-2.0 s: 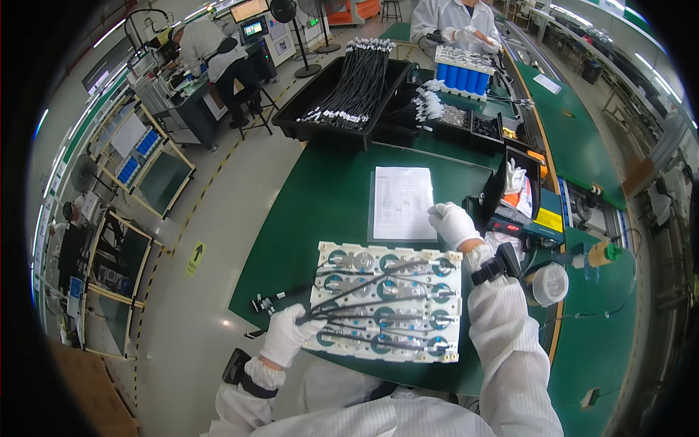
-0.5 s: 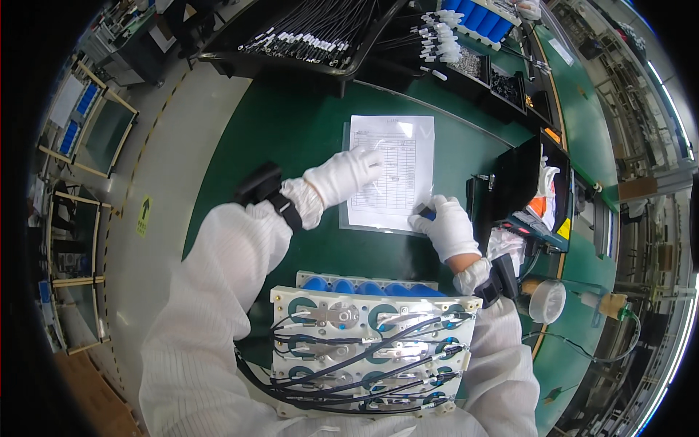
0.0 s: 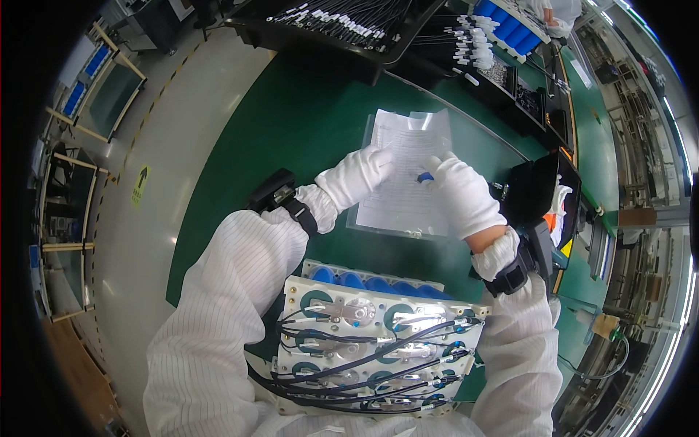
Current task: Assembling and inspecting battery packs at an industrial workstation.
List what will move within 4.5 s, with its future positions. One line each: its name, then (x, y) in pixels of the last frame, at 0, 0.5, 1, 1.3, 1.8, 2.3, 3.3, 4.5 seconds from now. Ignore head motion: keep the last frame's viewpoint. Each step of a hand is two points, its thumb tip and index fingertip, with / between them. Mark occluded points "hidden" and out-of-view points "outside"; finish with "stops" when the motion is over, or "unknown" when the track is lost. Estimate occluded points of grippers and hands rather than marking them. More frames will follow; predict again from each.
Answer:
battery pack with white frame and black cables: (377, 343) (377, 343) (377, 343) (377, 343) (377, 343) (374, 337) (365, 330) (392, 335)
small blue stamp: (426, 177) (403, 180) (447, 176) (472, 174) (464, 195) stops
left hand: (385, 169)/(386, 167) (391, 172)/(393, 167) (388, 167)/(395, 163) (387, 167)/(396, 160) (356, 168)/(371, 150) (281, 397)/(273, 324) (290, 275)/(296, 268) (300, 340)/(298, 330)
right hand: (432, 180)/(431, 171) (417, 179)/(404, 171) (406, 180)/(399, 176) (476, 180)/(478, 170) (486, 259)/(489, 252) (473, 239)/(492, 233) (432, 375)/(436, 373) (333, 339)/(326, 329)

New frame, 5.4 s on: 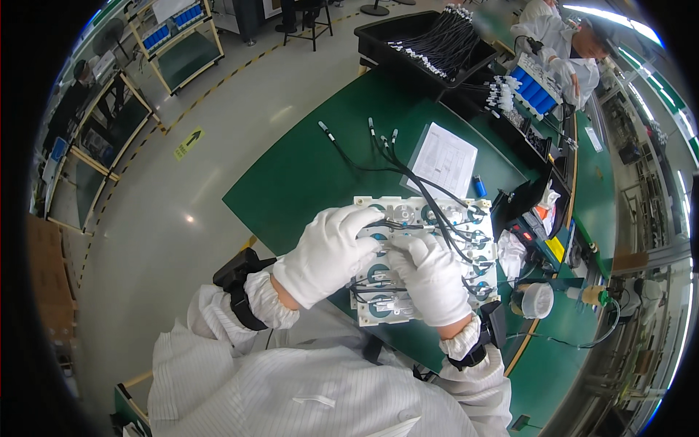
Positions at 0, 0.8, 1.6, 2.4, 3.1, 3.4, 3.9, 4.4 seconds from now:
left hand: (369, 258)/(370, 246) (375, 242)/(370, 232) (360, 283)/(355, 276) (355, 302)/(353, 289) (373, 293)/(385, 264) (394, 296)/(408, 268) (397, 293)/(424, 266) (359, 281)/(362, 259)
right hand: (394, 259)/(401, 245) (391, 254)/(401, 248) (386, 291)/(390, 287) (414, 322)/(411, 303) (362, 285)/(366, 278) (357, 271)/(367, 260) (354, 270)/(362, 262) (361, 297)/(365, 294)

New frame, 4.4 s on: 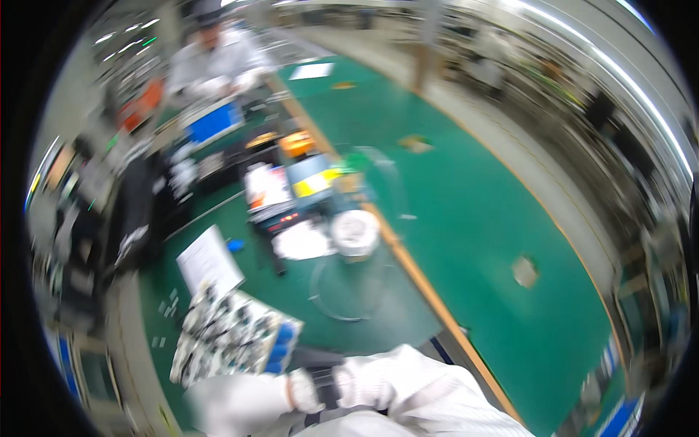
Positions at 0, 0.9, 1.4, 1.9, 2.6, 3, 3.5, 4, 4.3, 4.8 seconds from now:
glue dispenser with green cap and hose: (349, 175) (363, 168) (339, 207) (208, 396) (218, 402) (222, 405) (225, 408) (240, 416) (243, 417) (247, 409)
left hand: (232, 409)/(223, 396) (241, 412)/(228, 410) (208, 397)/(188, 389) (211, 382)/(197, 383) (212, 383)/(199, 383) (211, 382)/(198, 381) (200, 377)/(195, 376) (240, 419)/(219, 415) (248, 417)/(232, 412) (249, 421)/(240, 416)
right hand: (240, 416)/(241, 412) (359, 179)/(389, 156) (298, 215)/(305, 184) (209, 401)/(190, 397) (225, 407)/(198, 404) (227, 407)/(202, 406) (221, 412)/(213, 402) (238, 418)/(220, 413) (239, 417)/(221, 415) (245, 420)/(232, 404)

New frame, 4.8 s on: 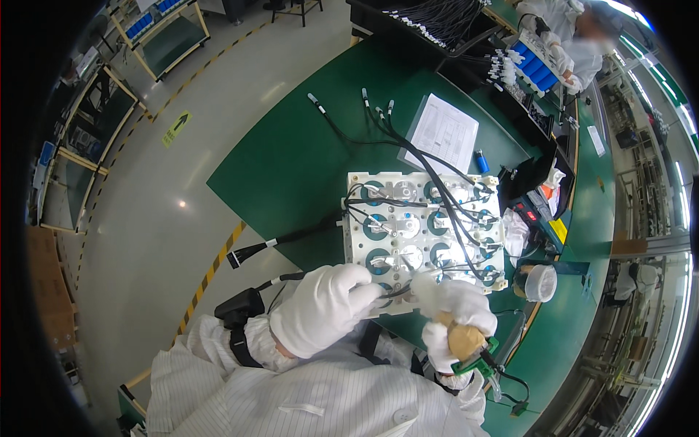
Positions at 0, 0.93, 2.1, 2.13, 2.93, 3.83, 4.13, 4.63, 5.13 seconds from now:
glue dispenser with green cap and hose: (464, 340) (411, 360) (476, 327) (476, 327) (541, 303) (471, 176) (473, 177) (493, 179) (472, 205)
left hand: (367, 303)/(372, 294) (362, 304)/(369, 296) (368, 291)/(367, 282) (368, 290)/(367, 282) (371, 296)/(366, 289) (373, 323)/(360, 307) (369, 325)/(361, 307) (359, 329)/(361, 315) (356, 330)/(363, 319)
right hand: (407, 324)/(449, 316) (370, 336)/(396, 339) (453, 327)/(465, 303) (454, 326)/(465, 303) (547, 305)/(542, 270) (438, 163)/(445, 164) (438, 164)/(445, 166) (469, 165)/(477, 158) (430, 208)/(435, 197)

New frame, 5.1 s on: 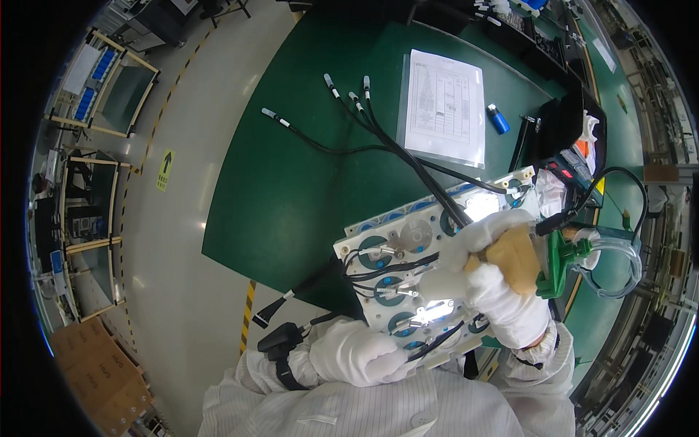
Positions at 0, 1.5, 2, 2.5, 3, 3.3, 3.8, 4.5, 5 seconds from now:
glue dispenser with green cap and hose: (509, 262) (509, 262) (508, 285) (511, 289) (539, 334) (464, 325) (442, 324) (531, 321) (671, 329)
left hand: (399, 367)/(403, 356) (398, 366)/(400, 356) (403, 366)/(405, 355) (400, 367)/(401, 355) (410, 354)/(399, 345) (409, 345)/(398, 338) (409, 344)/(398, 339) (409, 342)/(398, 336) (347, 176)/(363, 125)
right hand: (451, 294)/(456, 243) (447, 275)/(464, 244) (454, 305)/(454, 263) (446, 307)/(455, 277) (506, 289)/(498, 306) (413, 345)/(417, 328) (397, 344)/(406, 319) (515, 343)/(520, 309) (670, 314)/(684, 304)

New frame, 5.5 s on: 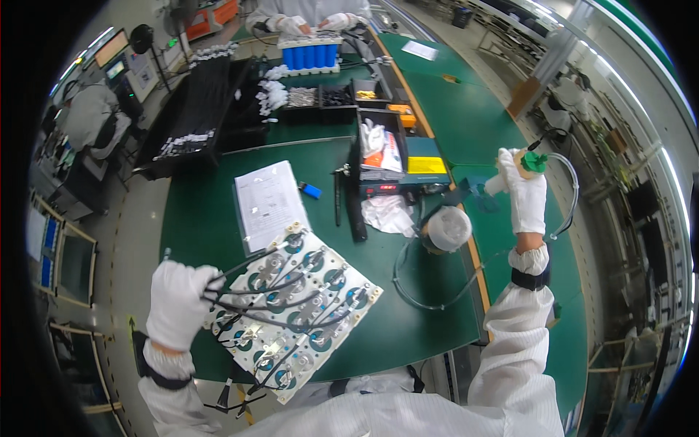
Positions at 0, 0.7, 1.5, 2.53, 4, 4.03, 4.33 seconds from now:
battery pack with white frame and black cables: (293, 309) (289, 313) (324, 356) (282, 268) (296, 291) (300, 288) (281, 300)
glue dispenser with green cap and hose: (521, 168) (490, 187) stops
left hand: (216, 285)/(211, 278) (272, 400)/(278, 404) (270, 390)/(280, 374) (269, 347)/(229, 310) (240, 301)/(242, 311) (239, 301)/(241, 315) (150, 305)/(144, 303)
right hand: (502, 155)/(508, 155) (357, 315)/(353, 281) (390, 363)/(388, 343) (348, 293)/(350, 270) (355, 255)/(350, 266) (357, 255)/(350, 267) (330, 265)/(329, 270)

